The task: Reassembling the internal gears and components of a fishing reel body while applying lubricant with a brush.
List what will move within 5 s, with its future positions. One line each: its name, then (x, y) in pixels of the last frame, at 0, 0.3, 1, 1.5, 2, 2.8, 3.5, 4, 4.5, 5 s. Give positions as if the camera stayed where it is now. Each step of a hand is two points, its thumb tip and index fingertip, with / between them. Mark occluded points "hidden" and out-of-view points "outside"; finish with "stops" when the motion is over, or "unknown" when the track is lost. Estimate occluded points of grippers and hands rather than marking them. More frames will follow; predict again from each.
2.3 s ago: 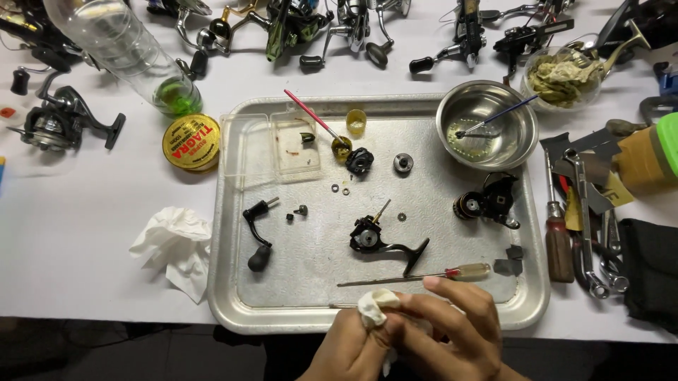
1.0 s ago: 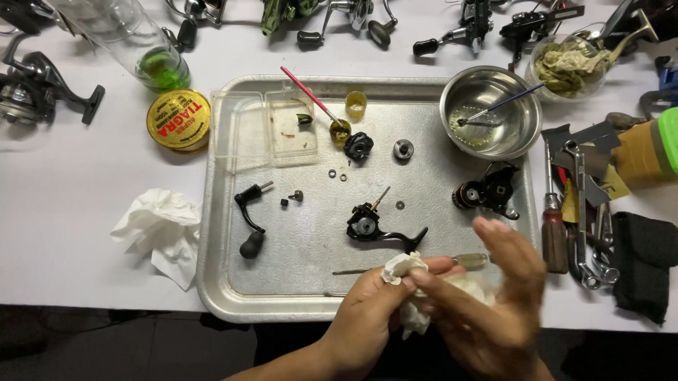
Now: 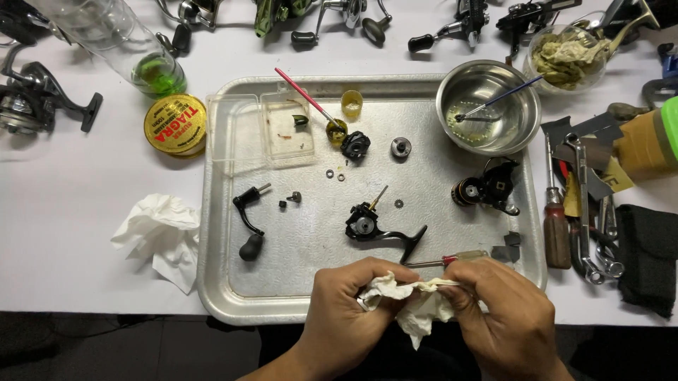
stained crumpled tissue: (415, 301) (410, 295) (421, 295) (414, 304) (420, 291) (405, 289) (383, 284) (337, 249) (332, 257) (394, 306)
left hand: (414, 292)/(417, 283) (405, 297)/(414, 290) (389, 284)/(397, 291) (374, 280)/(376, 232) (387, 289)/(423, 268) (383, 257)/(415, 257) (372, 270)/(388, 268) (321, 268)/(340, 270) (342, 281)/(340, 278) (371, 297)/(390, 292)
right hand: (445, 289)/(446, 279) (435, 284)/(433, 283) (437, 287)/(429, 283) (440, 304)/(440, 294) (444, 316)/(396, 298) (436, 276)/(418, 281) (395, 293)/(390, 266) (526, 262)/(500, 277) (463, 217)/(449, 210) (394, 285)/(391, 268)

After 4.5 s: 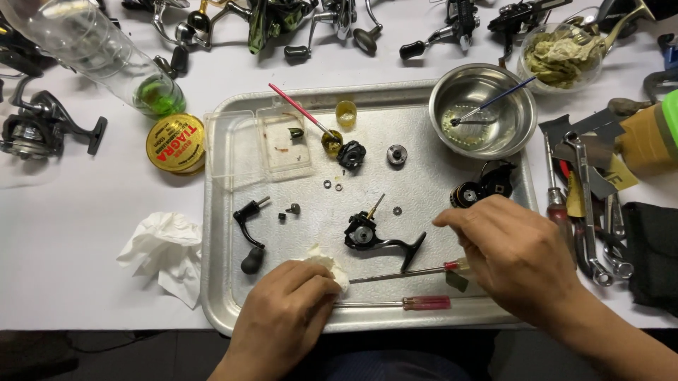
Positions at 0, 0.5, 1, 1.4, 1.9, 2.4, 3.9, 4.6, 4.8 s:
stained crumpled tissue: (326, 270) (387, 318) (384, 264) (393, 268) (397, 295) (397, 299) (413, 313) (414, 318) (400, 306)
black reel body with gear and shaft: (362, 233) (362, 233) (360, 231) (364, 237) (363, 269) (358, 272) (371, 277) (364, 269) (363, 246)
left hand: (337, 293)/(335, 290) (364, 310)/(381, 304) (359, 263)/(346, 241) (332, 249)/(330, 240) (344, 260)/(380, 256) (340, 264)/(372, 258) (353, 265)/(380, 265) (335, 258)/(370, 266) (369, 292)/(387, 268)
right hand: (453, 226)/(439, 219) (388, 296)/(384, 279) (394, 261)/(381, 235) (377, 276)/(392, 240) (403, 280)/(388, 261) (414, 294)/(390, 261) (395, 287)/(392, 270) (397, 277)/(391, 292) (397, 268)/(387, 269)

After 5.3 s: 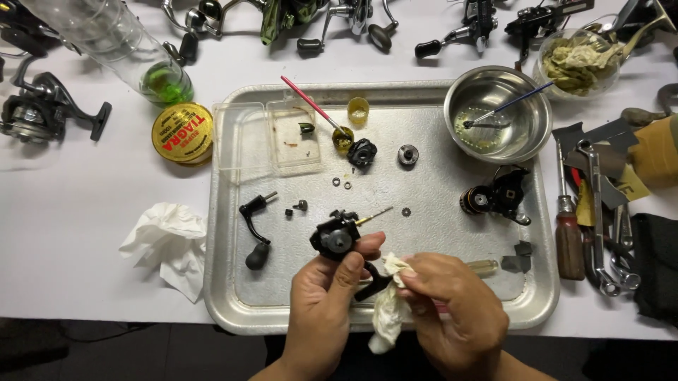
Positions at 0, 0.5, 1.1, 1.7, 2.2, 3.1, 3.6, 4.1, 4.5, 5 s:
stained crumpled tissue: (389, 303) (458, 274) (409, 250) (393, 274) (393, 274) (393, 274) (393, 274) (393, 274) (393, 274) (371, 268)
black reel body with gear and shaft: (336, 239) (355, 262) (348, 257) (347, 244) (377, 255) (381, 258) (384, 261) (386, 261) (364, 257) (337, 248)
left hand: (358, 257)/(377, 243) (356, 287)/(360, 302) (352, 289)/(360, 293) (356, 280)/(365, 282) (385, 293)/(392, 296) (386, 294)/(391, 300) (390, 298)/(394, 303) (390, 297)/(395, 302) (367, 287)/(374, 296) (342, 275)/(353, 282)
right hand: (410, 291)/(404, 279) (458, 264)/(460, 242) (413, 239)/(407, 233) (398, 251)/(393, 243) (406, 260)/(414, 257) (406, 264)/(412, 262) (405, 265)/(413, 263) (407, 264)/(416, 263) (423, 269)/(437, 259) (398, 272)/(392, 270)

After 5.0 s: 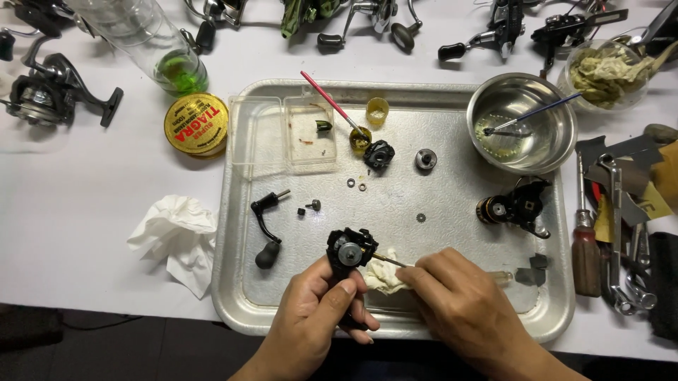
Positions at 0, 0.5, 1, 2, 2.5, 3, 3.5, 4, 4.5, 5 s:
stained crumpled tissue: (386, 275) (404, 282) (407, 286) (414, 286) stops
black reel body with gear and shaft: (350, 252) (335, 248) (321, 244) (345, 237) (312, 231) (340, 224) (389, 224) (377, 213) (380, 216) (383, 212)
pink-handled brush: (331, 103) (331, 103) (331, 103) (331, 103) (331, 103) (331, 103) (309, 83) (303, 77) (525, 107) (523, 187)
left hand: (354, 280)/(364, 287) (341, 277)/(346, 285) (347, 284)/(335, 281) (351, 266)/(354, 275) (319, 260)/(321, 264) (326, 248)/(314, 231) (360, 230)/(358, 215) (350, 221)/(343, 206) (349, 219)/(344, 206) (359, 211)/(346, 200)
right hand: (411, 279)/(405, 277) (426, 291)/(417, 280) (434, 301)/(419, 284) (462, 300)/(457, 283) (495, 283)/(490, 284) (456, 172)/(452, 165) (310, 91)/(328, 79) (307, 83)/(317, 84) (562, 93)/(552, 94) (540, 194)/(587, 163)

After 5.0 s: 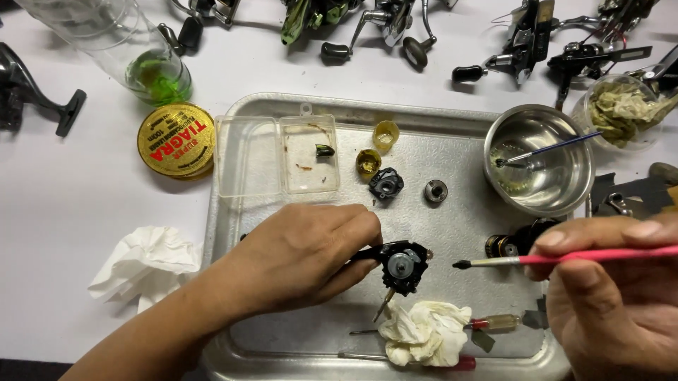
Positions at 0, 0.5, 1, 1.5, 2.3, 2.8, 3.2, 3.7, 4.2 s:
black reel body with gear and shaft: (402, 265) (398, 263) (397, 273) (397, 274) (399, 280) stops
pink-handled brush: (572, 257) (548, 292) (520, 297) (503, 308) (502, 321) (485, 311) (487, 313) (479, 323) (463, 328)
left hand: (374, 261)/(359, 247) (371, 263)/(357, 248) (369, 269)/(358, 254) (369, 271)/(357, 256) (371, 277)/(363, 262) (375, 281)/(368, 267) (374, 279)/(367, 268) (373, 281)/(368, 267) (367, 281)/(363, 272)
right hand: (588, 264)/(641, 232) (535, 287)/(592, 286) (504, 299)/(545, 284) (483, 307)/(524, 299) (481, 324)/(524, 324) (462, 310)/(496, 310) (466, 318)/(493, 315) (458, 330)/(490, 326) (441, 332)/(479, 326)

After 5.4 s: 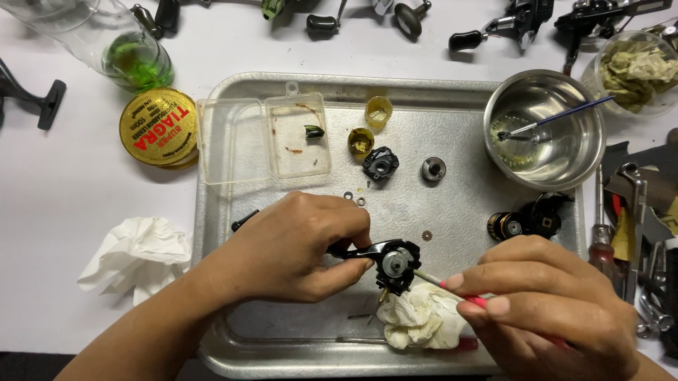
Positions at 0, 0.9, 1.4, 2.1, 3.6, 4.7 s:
black reel body with gear and shaft: (395, 264) (397, 268) (397, 272) (401, 277) stops
pink-handled brush: (482, 303) (468, 315) (483, 300) (500, 300) (510, 303) (494, 302)
left hand: (363, 264)/(354, 251) (363, 268)/(355, 257) (368, 270)/(356, 259) (369, 273)/(360, 263) stops
right hand: (462, 307)/(492, 302) (458, 327)/(477, 317) (458, 298)/(488, 299) (472, 302)/(506, 294) (474, 297)/(494, 307) (457, 299)/(487, 292)

